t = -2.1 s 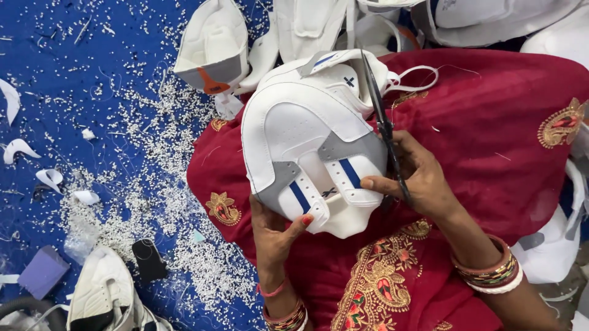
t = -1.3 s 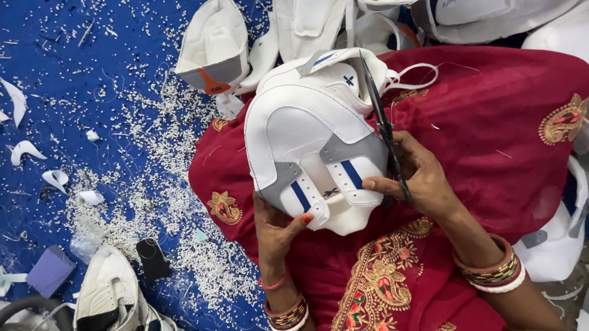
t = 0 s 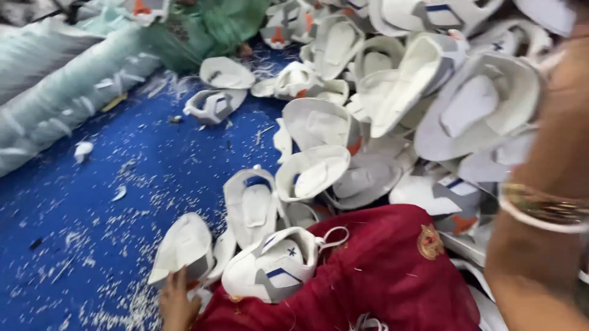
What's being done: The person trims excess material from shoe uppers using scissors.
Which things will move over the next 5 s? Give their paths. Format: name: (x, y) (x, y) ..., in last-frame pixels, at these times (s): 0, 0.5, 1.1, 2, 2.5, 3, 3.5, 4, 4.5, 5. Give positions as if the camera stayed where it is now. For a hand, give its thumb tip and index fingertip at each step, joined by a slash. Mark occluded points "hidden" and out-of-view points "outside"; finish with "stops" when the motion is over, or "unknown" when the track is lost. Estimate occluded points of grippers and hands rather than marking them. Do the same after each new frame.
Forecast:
black-handled scissors: hidden hidden (335, 279) (325, 317) (304, 324) (298, 326) outside (293, 320) (299, 316) (303, 306)
white shoe upper with grey and blue trim: (184, 250) (156, 254) outside outside outside outside outside outside outside outside
left hand: (200, 295)/(180, 261) (175, 271)/(163, 264) outside outside outside/(233, 330) outside outside outside outside outside

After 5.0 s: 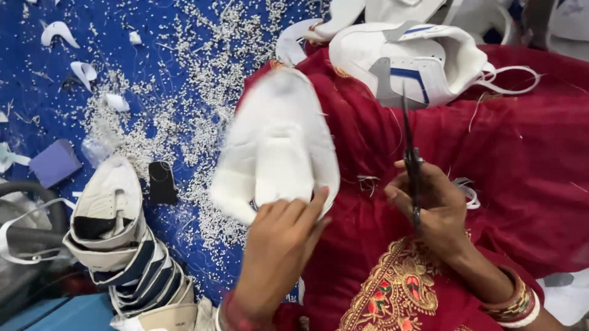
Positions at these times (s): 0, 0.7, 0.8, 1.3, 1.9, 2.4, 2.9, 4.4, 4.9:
black-handled scissors: (411, 164) (362, 180) (361, 178) (359, 174) (346, 172) (348, 173) (353, 170) (397, 162) (425, 156)
white shoe upper with grey and blue trim: (278, 152) (297, 160) (298, 158) (299, 159) (298, 159) (297, 159) (303, 156) (302, 152) (295, 89)
left hand: (326, 225)/(321, 193) (288, 150)/(286, 148) (291, 150)/(287, 146) (294, 147)/(291, 143) (289, 150)/(286, 145) (177, 147)/(131, 140) (259, 131)/(256, 129) (320, 225)/(298, 179) (279, 149)/(261, 126)
right hand: (392, 196)/(400, 167) (397, 206)/(377, 171) (397, 205)/(376, 169) (394, 200)/(375, 165) (383, 198)/(362, 164) (369, 197)/(362, 166) (385, 199)/(368, 164) (394, 191)/(404, 162) (413, 195)/(413, 167)

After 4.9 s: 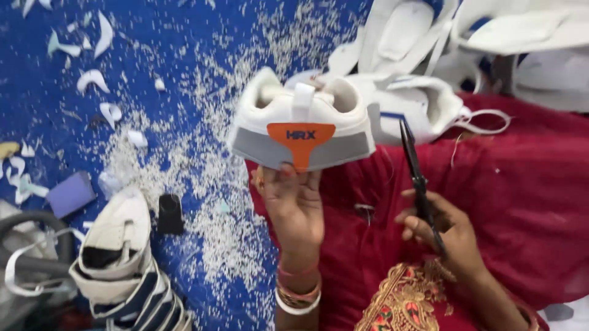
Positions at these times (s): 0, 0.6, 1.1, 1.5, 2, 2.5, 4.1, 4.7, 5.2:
black-handled scissors: (419, 184) (422, 158) (459, 156) (457, 167) (461, 169) (460, 171) hidden (557, 157) (419, 213)
white shoe upper with grey and blue trim: (302, 124) (348, 149) (357, 173) (359, 177) (358, 177) (359, 177) hidden hidden hidden
white shoe upper with grey and blue trim: (410, 106) (410, 106) (410, 106) (410, 106) (410, 106) (410, 106) (388, 107) (324, 211) (329, 203)
left hand: (288, 175)/(273, 155) (328, 195)/(324, 167) (321, 230)/(313, 193) (338, 234)/(317, 191) (340, 232)/(318, 193) (340, 231)/(319, 193) (420, 82)/(429, 72) (349, 251)/(367, 216) (313, 182)/(322, 161)
right hand: (410, 219)/(409, 194) (431, 187)/(408, 182) (423, 211)/(427, 172) (412, 215)/(426, 177) stops

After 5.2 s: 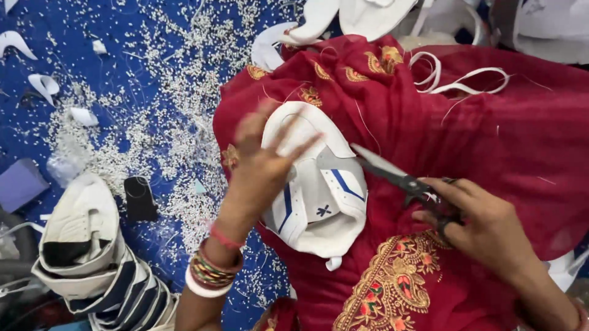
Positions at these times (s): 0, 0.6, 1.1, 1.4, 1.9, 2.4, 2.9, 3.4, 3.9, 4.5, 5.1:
black-handled scissors: (414, 188) (376, 178) (366, 181) (364, 177) (417, 151) (339, 144) (361, 175) (358, 188) (346, 174) (331, 172) (359, 173)
white shoe upper with grey and blue trim: (315, 182) (320, 180) (319, 180) (319, 177) (313, 197) (279, 175) (284, 167) (286, 164) (288, 163) (289, 163) (283, 167)
left hand: (296, 158)/(306, 134) (292, 156)/(304, 143) (289, 160)/(293, 153) (271, 151)/(263, 140) (279, 221)/(270, 196) (214, 215)/(203, 198) (289, 140)/(285, 137) (306, 147)/(291, 136) (286, 141)/(282, 136) (279, 139)/(279, 138) (119, 197)/(45, 230)
right hand: (425, 212)/(426, 174) (416, 202)/(389, 166) (411, 205)/(380, 168) (408, 204)/(376, 166) (389, 191)/(392, 155) (331, 175)/(337, 147) (379, 199)/(375, 164) (395, 215)/(374, 180) (381, 195)/(359, 163) (368, 187)/(346, 162) (376, 195)/(373, 167)

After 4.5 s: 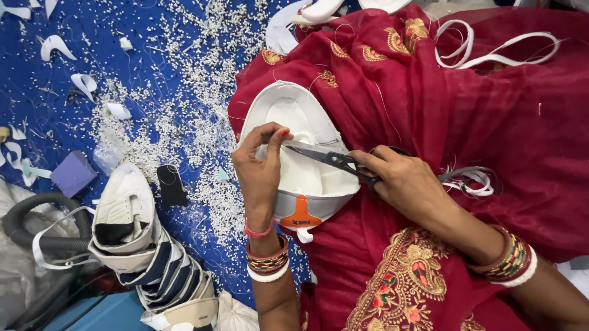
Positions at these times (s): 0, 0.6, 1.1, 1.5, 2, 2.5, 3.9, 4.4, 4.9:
black-handled scissors: (341, 162) (370, 162) (425, 149) (473, 114) (506, 94) (511, 97) (491, 171) (496, 175) (520, 173)
white shoe upper with grey and blue trim: (297, 154) (292, 158) (296, 139) (370, 101) (391, 125) (407, 113) (413, 77) (437, 74) (436, 70)
left hand: (284, 130)/(284, 129) (141, 190)/(76, 221) (313, 211)/(307, 190) (339, 145)/(341, 116) (319, 157)/(343, 146) (366, 149)/(368, 119) (426, 122)/(381, 78) (449, 127)/(447, 113) (446, 121)/(441, 112)
right hand: (379, 177)/(355, 151) (388, 185)/(384, 155) (414, 187)/(418, 156) (464, 148)/(434, 134) (498, 148)/(467, 119) (513, 106)/(476, 103) (462, 204)/(500, 163) (494, 205)/(533, 165) (558, 224)/(571, 170)

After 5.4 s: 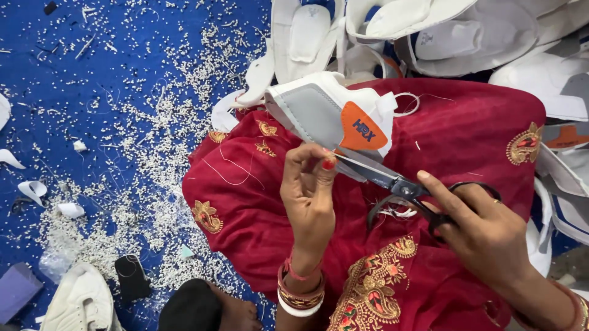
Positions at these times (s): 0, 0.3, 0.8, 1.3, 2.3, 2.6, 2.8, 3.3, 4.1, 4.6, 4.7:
black-handled scissors: (403, 188) (418, 183) (402, 123) (401, 134) (389, 137) (401, 135) (404, 134) (401, 129) outside (559, 136) (543, 140)
white shoe upper with grey and blue trim: (331, 124) (315, 130) (316, 155) (315, 158) (323, 196) (312, 177) (313, 171) (331, 171) hidden hidden hidden
white shoe upper with grey and blue trim: (307, 37) (307, 37) (307, 37) (307, 37) (307, 37) (307, 37) (307, 37) (307, 37) (321, 40) (328, 36) (299, 47)
left hand: (330, 162)/(324, 156) (294, 164)/(273, 140) (249, 217)/(261, 174) (296, 222)/(265, 177) (300, 211)/(281, 213) (253, 197)/(249, 173) (283, 203)/(297, 185) (277, 194)/(289, 177) outside/(333, 8) (260, 75)/(254, 57) (226, 83)/(224, 58)
right hand: (445, 218)/(425, 178) (415, 216)/(414, 180) (380, 173)/(378, 145) (373, 188)/(383, 153) (380, 175)/(376, 155) (368, 179)/(380, 155) (368, 174)/(381, 154) (393, 174)/(401, 152) outside (512, 155)/(522, 135) (503, 161)/(512, 141)

